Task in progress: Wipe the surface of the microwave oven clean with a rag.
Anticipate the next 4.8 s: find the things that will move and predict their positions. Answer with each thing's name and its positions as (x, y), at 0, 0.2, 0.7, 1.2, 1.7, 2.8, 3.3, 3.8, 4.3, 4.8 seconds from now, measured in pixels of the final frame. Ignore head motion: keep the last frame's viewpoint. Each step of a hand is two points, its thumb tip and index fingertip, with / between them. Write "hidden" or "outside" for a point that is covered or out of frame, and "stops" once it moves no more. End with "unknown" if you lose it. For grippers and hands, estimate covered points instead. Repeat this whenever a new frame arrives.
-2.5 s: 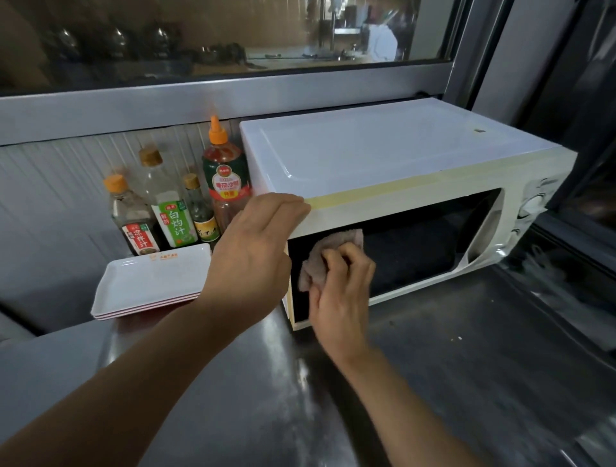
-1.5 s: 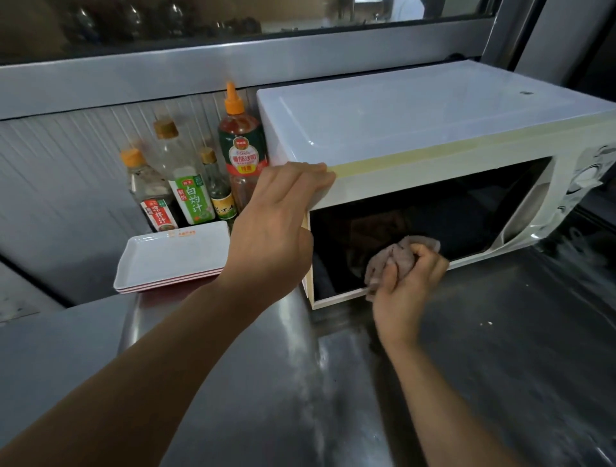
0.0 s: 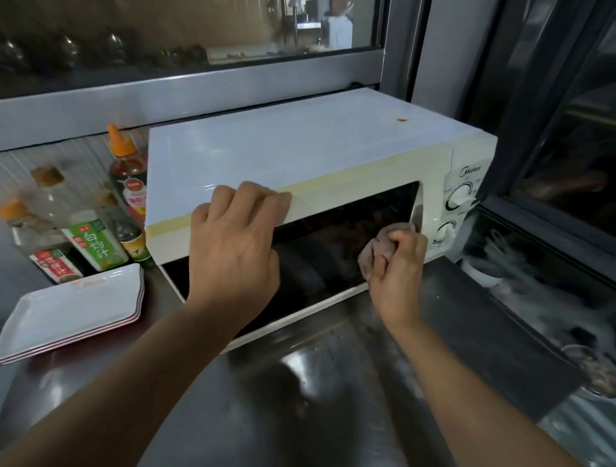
brown cleaning rag: (381, 250) (389, 210) (370, 271) (306, 241) (306, 276) (367, 282) (303, 324) (335, 334) (330, 393) (284, 404)
left hand: (255, 254)/(274, 204) (253, 252)/(275, 208) (250, 251)/(275, 201) (231, 249)/(258, 197) (220, 270)/(237, 207) (217, 269)/(237, 205) (219, 286)/(236, 215) (220, 339)/(242, 285) (229, 439)/(247, 363) outside/(120, 395)
right hand: (385, 254)/(387, 238) (404, 218)/(402, 195) (386, 266)/(379, 250) (305, 256)/(308, 228) (309, 286)/(311, 260) (375, 283)/(373, 269) (315, 328)/(302, 321) (341, 324)/(330, 322) (340, 379)/(319, 389) (292, 385)/(264, 386)

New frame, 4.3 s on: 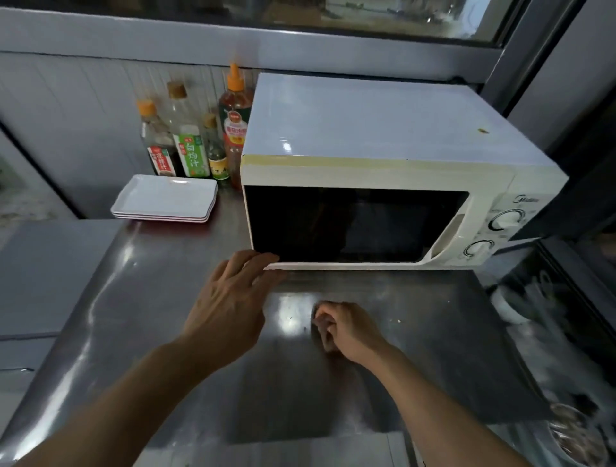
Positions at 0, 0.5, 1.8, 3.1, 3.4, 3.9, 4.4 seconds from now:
brown cleaning rag: (324, 329) (291, 313) (250, 132) (255, 138) (255, 141) (254, 146) (261, 133)
left hand: (249, 318)/(276, 277) (178, 308)/(201, 255) (131, 170)/(169, 139) (232, 118)/(257, 83) (238, 119)/(263, 92) (240, 113)/(263, 92) (242, 97)/(267, 81)
right hand: (335, 323)/(318, 323) (301, 303)/(282, 296) (267, 120)/(252, 109) (240, 155)/(254, 138) (243, 162)/(251, 135) (238, 172)/(253, 145) (244, 158)/(259, 135)

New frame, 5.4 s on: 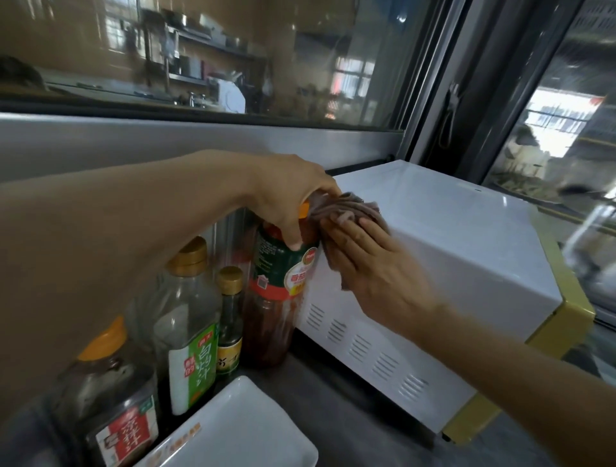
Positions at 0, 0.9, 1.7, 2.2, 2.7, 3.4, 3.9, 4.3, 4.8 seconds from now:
brown cleaning rag: (346, 220) (351, 322) (470, 310) (525, 327) (496, 317) (340, 317) (325, 304) (318, 316) (336, 336)
left hand: (304, 244)/(341, 191) (308, 252)/(334, 195) (348, 292)/(379, 206) (346, 291)/(377, 209) (340, 284)/(376, 210) (324, 264)/(372, 204) (319, 258)/(373, 201) (319, 256)/(373, 200) (324, 258)/(371, 199)
right hand: (348, 271)/(335, 229) (369, 372)/(352, 351) (467, 366)/(442, 313) (514, 376)/(488, 324) (482, 364)/(465, 312) (354, 365)/(330, 328) (331, 359)/(307, 322) (326, 360)/(299, 329) (359, 377)/(321, 352)

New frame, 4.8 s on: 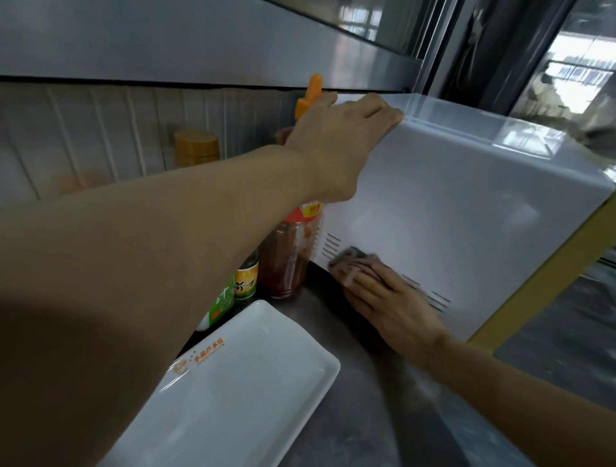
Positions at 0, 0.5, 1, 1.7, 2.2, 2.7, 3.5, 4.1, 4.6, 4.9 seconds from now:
brown cleaning rag: (353, 267) (422, 308) (445, 299) (427, 307) (598, 219) (564, 279) (481, 365) (540, 352) outside outside
left hand: (344, 173)/(397, 101) (346, 177)/(393, 104) (344, 182)/(392, 108) (347, 186)/(392, 114) (425, 200)/(490, 113) (430, 209)/(493, 125) (429, 212)/(486, 130) (435, 216)/(484, 132) (511, 228)/(536, 130) outside
right hand: (377, 306)/(338, 282) (448, 360)/(404, 327) (465, 349)/(430, 309) (443, 361)/(412, 325) (580, 271)/(560, 214) (524, 298)/(595, 246) (471, 397)/(481, 341) (570, 387)/(535, 316) outside outside

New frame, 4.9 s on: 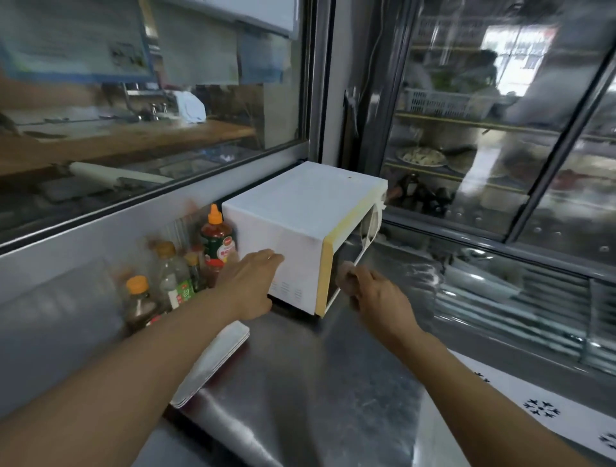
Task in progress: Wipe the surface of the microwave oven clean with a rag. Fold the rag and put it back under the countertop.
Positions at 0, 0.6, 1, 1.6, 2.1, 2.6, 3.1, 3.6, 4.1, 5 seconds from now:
brown cleaning rag: (346, 277) (519, 422) outside outside (615, 288) (576, 272) (530, 310) (481, 321) (442, 352) (374, 376)
left hand: (268, 297)/(282, 253) (398, 412)/(413, 340) outside outside (597, 295)/(580, 282) (557, 277)/(550, 272) (522, 322)/(524, 318) (478, 332)/(475, 331) (444, 367)/(437, 364) (369, 386)/(367, 385)
right hand: (358, 295)/(348, 275) (531, 420)/(533, 399) outside outside outside (590, 260)/(599, 266) (535, 308)/(526, 301) (482, 311)/(475, 309) (443, 342)/(439, 340) (379, 365)/(376, 362)

